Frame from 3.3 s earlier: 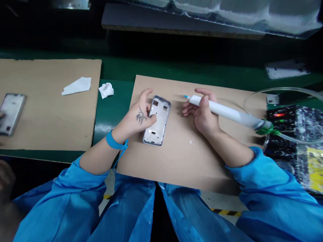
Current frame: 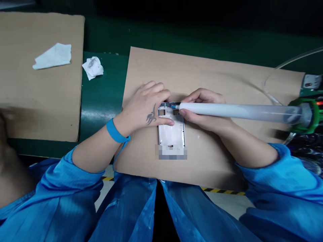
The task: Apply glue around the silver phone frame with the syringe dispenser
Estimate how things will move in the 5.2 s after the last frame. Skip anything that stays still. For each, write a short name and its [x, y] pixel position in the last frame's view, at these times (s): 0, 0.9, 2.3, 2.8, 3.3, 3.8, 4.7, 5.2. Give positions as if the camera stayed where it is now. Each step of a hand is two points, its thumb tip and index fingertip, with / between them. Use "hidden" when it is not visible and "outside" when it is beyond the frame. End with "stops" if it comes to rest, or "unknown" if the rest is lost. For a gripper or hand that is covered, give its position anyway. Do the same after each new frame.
silver phone frame: [171, 130] [171, 132] [170, 132] [170, 132] [170, 132] [170, 132] [148, 88] [142, 108]
white glue syringe dispenser with green cap: [240, 112] [241, 110] [235, 112] [240, 109] [241, 109] [241, 110] [214, 122] [210, 127]
left hand: [178, 129]/[167, 105] [179, 129]/[164, 106] [179, 130]/[165, 107] [178, 129]/[165, 106] [179, 128]/[164, 107] [179, 128]/[164, 107] [153, 111]/[155, 62] [160, 120]/[148, 77]
right hand: [174, 113]/[183, 107] [175, 110]/[184, 106] [174, 109]/[182, 104] [174, 109]/[184, 104] [176, 109]/[184, 105] [175, 109]/[186, 105] [182, 105]/[186, 90] [180, 111]/[178, 93]

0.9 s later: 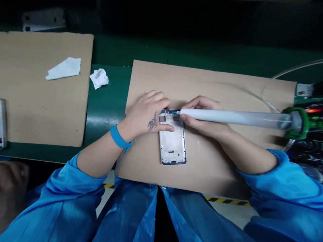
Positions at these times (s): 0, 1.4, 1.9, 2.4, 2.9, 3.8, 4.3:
silver phone frame: [172, 137] [171, 138] [171, 137] [171, 138] [171, 138] [150, 96] [145, 115]
white glue syringe dispenser with green cap: [237, 118] [232, 119] [236, 117] [237, 117] [237, 117] [213, 128] [210, 133]
left hand: [180, 135]/[166, 113] [179, 136]/[166, 113] [179, 135]/[166, 113] [180, 133]/[166, 113] [180, 134]/[165, 114] [155, 118]/[157, 74] [162, 126]/[150, 87]
right hand: [175, 117]/[184, 113] [175, 116]/[182, 111] [174, 116]/[184, 111] [176, 115]/[184, 112] [176, 115]/[186, 112] [182, 112]/[186, 98] [180, 118]/[179, 101]

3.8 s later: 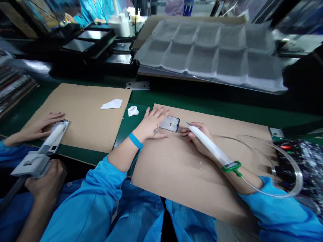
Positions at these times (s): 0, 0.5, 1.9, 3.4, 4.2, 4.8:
silver phone frame: [166, 122] [161, 133] [176, 154] stops
white glue syringe dispenser with green cap: [211, 147] [208, 149] [223, 138] [219, 138] [218, 137] [221, 138]
left hand: [168, 137]/[171, 110] [173, 143]/[166, 116] [181, 145]/[176, 135] [182, 144]/[176, 135] stops
right hand: [187, 133]/[190, 125] [186, 136]/[185, 126] [186, 136]/[190, 135] stops

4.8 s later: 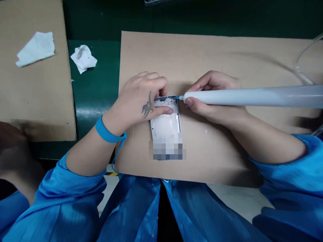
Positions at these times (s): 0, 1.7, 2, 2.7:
silver phone frame: [166, 127] [166, 128] [164, 115] outside
white glue syringe dispenser with green cap: [260, 97] [268, 95] [296, 65] outside
left hand: [176, 112]/[163, 101] [177, 115]/[163, 100] [153, 71]/[155, 69] [153, 83]/[149, 60]

